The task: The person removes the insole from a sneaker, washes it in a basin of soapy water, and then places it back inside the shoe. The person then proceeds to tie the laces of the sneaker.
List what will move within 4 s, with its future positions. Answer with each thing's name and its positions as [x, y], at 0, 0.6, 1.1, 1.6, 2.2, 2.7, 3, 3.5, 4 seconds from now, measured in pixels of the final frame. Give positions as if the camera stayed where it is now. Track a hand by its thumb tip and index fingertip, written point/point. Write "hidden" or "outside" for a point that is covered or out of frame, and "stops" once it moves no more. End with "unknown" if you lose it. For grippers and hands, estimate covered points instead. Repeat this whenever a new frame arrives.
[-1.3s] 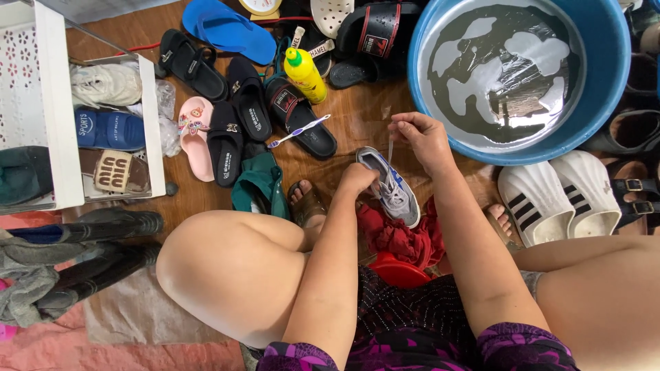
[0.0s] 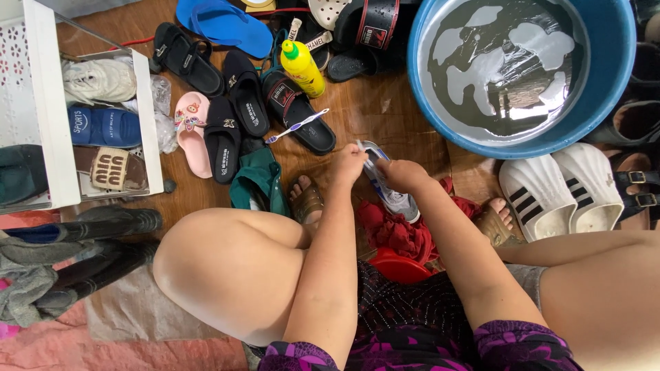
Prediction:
white and grey sneaker with blue stripes: [391, 185] [396, 187] [395, 182] [395, 183] [392, 183] [378, 167] [374, 168] [378, 170] [379, 184]
left hand: [367, 155]/[362, 153] [378, 179]/[375, 158] [377, 178]/[376, 159] [374, 173]/[378, 160] [374, 182]/[375, 167] [370, 174]/[374, 167] [366, 175]/[369, 176] [381, 166]/[375, 169] [341, 93]/[329, 73]
right hand: [392, 180]/[384, 173] [392, 172]/[389, 174] [394, 171]/[392, 165] [397, 158]/[395, 162] [393, 170]/[393, 170] [382, 164]/[383, 167] [383, 150]/[381, 153] [379, 139]/[375, 136] [413, 148]/[420, 69]

